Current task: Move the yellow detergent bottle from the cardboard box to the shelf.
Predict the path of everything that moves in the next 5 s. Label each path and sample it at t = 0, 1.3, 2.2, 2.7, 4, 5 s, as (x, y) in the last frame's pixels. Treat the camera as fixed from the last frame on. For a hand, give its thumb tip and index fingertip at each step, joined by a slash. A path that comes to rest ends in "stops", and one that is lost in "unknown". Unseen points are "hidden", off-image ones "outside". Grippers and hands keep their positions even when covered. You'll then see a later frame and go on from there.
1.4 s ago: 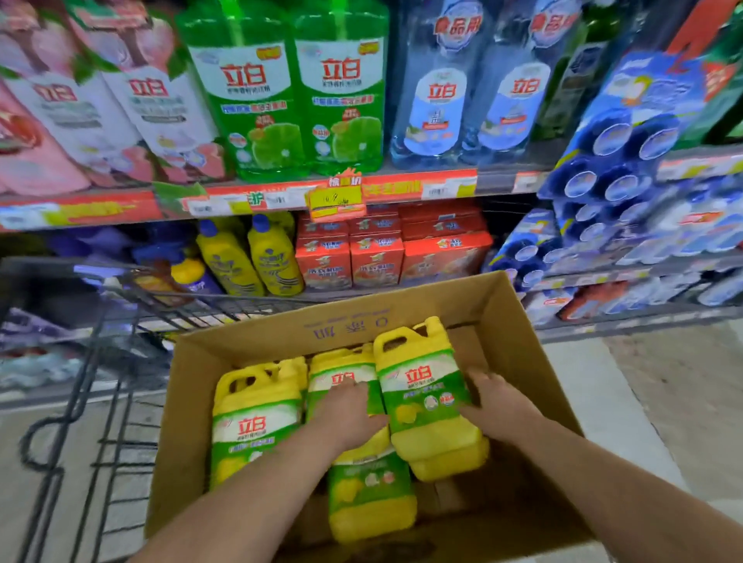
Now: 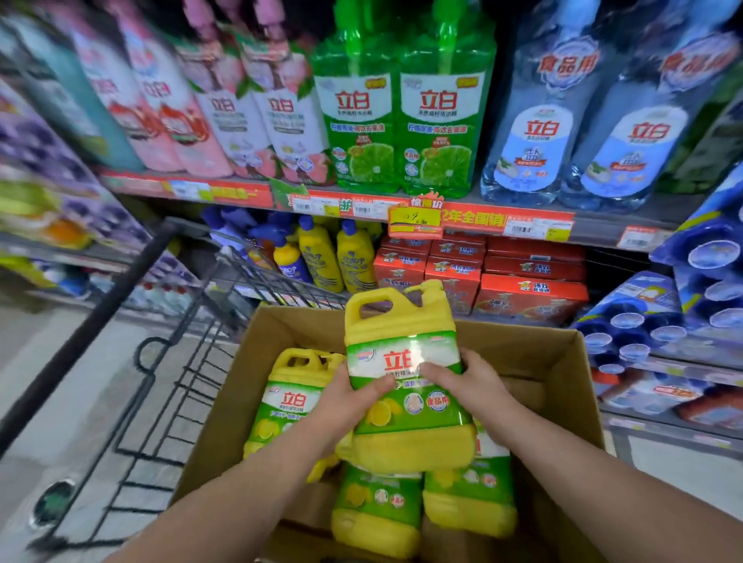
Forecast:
yellow detergent jug with green label: (406, 381) outside outside outside (44, 122) (75, 100)
left hand: (392, 373)/(369, 356) outside outside outside outside outside
right hand: (414, 366)/(434, 356) outside outside outside outside outside

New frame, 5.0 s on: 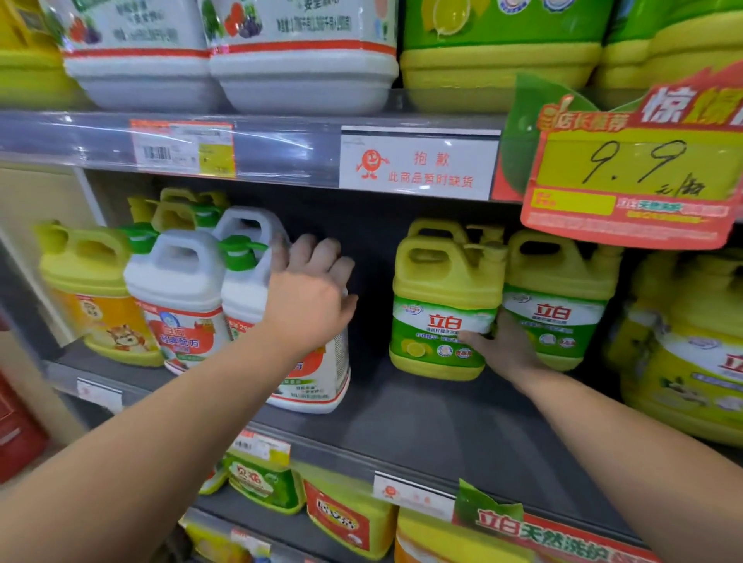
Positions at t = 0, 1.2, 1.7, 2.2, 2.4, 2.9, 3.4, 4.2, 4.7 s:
left hand: (342, 306)/(334, 276) outside/(602, 497) unknown
right hand: (456, 333)/(474, 304) outside unknown

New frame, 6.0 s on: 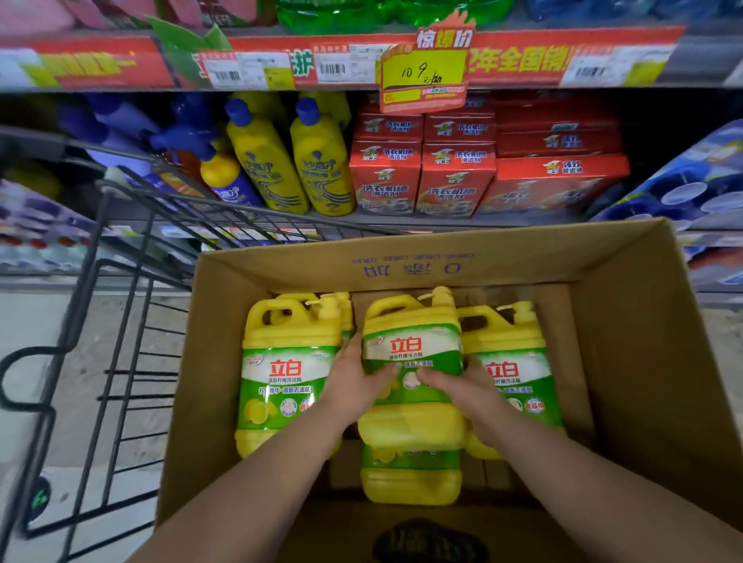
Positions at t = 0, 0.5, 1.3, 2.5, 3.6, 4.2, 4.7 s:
yellow detergent jug with green label: (412, 369) (375, 333) outside outside outside outside outside
left hand: (396, 365)/(368, 333) (350, 337)/(338, 324) outside unknown
right hand: (413, 372)/(437, 359) (388, 358)/(416, 303) outside unknown

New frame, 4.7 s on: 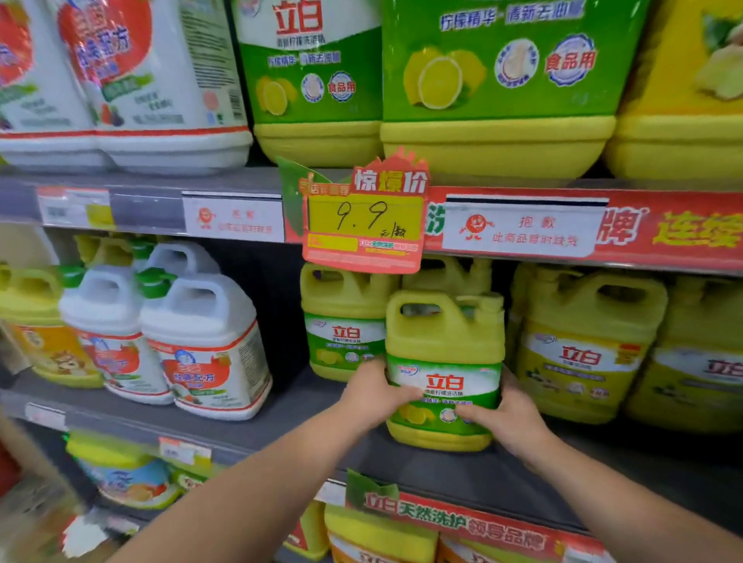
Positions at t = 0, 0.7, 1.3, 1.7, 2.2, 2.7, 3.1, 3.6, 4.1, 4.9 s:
yellow detergent jug with green label: (443, 371) (448, 345) (446, 336) (442, 332) (433, 327) stops
left hand: (421, 392)/(403, 369) (350, 321)/(363, 271) (349, 323)/(362, 272) (359, 322)/(362, 265) (442, 474)/(445, 428) outside unknown
right hand: (454, 411)/(470, 366) (448, 379)/(486, 347) (444, 368)/(481, 337) (446, 366)/(492, 342) (492, 491)/(529, 436) outside unknown

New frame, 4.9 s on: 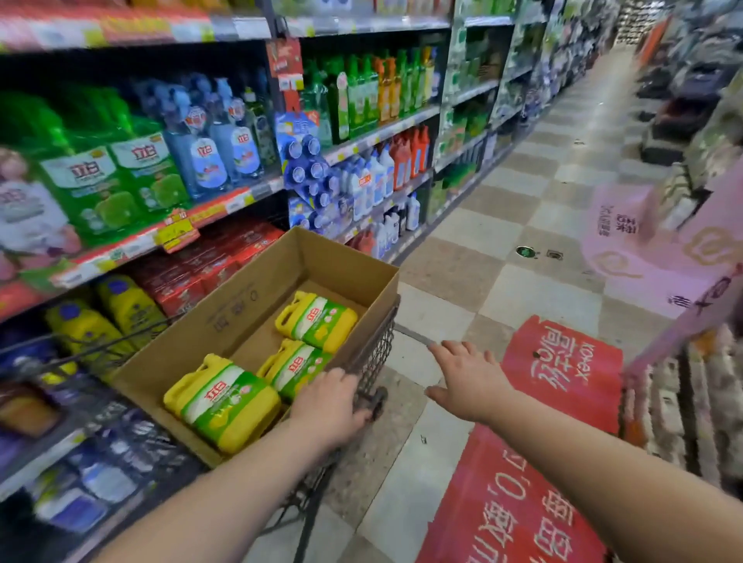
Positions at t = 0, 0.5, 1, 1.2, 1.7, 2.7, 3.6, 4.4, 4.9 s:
yellow detergent jug with green label: (223, 403) (223, 403) (223, 403) (223, 403) (224, 401) (219, 351) (70, 422) hidden hidden
left hand: (372, 409)/(353, 389) (297, 369)/(279, 358) (236, 387)/(203, 377) (234, 396)/(195, 394) (226, 400)/(178, 419) (214, 357)/(199, 370) (55, 437)/(29, 466) unknown
right hand: (422, 384)/(428, 340) (336, 338)/(331, 306) (265, 345)/(261, 330) (256, 364)/(249, 351) (225, 391)/(236, 388) (218, 341)/(221, 340) (49, 399)/(39, 399) unknown

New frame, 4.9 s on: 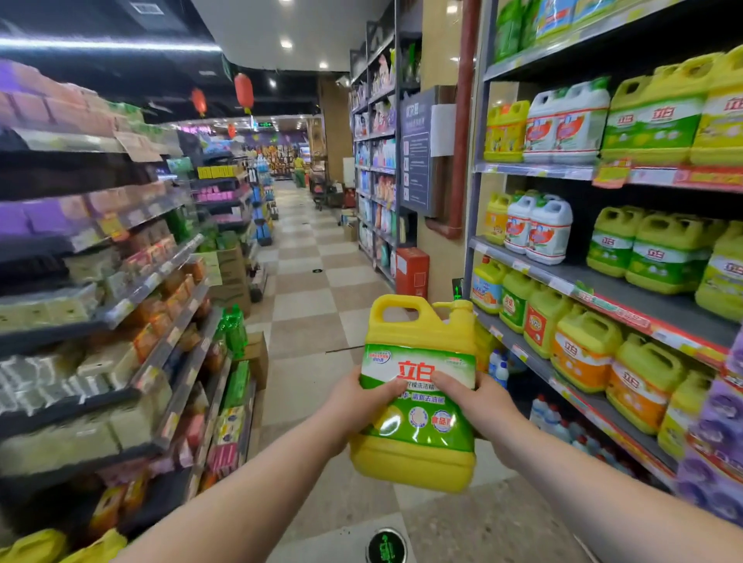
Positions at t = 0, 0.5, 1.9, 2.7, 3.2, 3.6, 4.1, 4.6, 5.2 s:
yellow detergent jug with green label: (417, 392) (460, 314) (575, 235) (581, 227) (586, 228) (586, 228) (574, 221) (574, 221) hidden
left hand: (407, 380)/(395, 372) (454, 306)/(445, 304) (573, 242)/(569, 238) (582, 243)/(586, 203) (587, 243)/(602, 211) (588, 243)/(603, 210) (587, 242)/(601, 227) (602, 293)/(624, 291) (587, 362)/(623, 364)
right hand: (428, 372)/(440, 371) (468, 303)/(477, 308) (583, 243)/(596, 246) (586, 261)/(613, 256) (593, 261)/(621, 257) (593, 261)/(620, 260) (607, 257)/(632, 252) (607, 302)/(642, 297) (576, 377)/(622, 389)

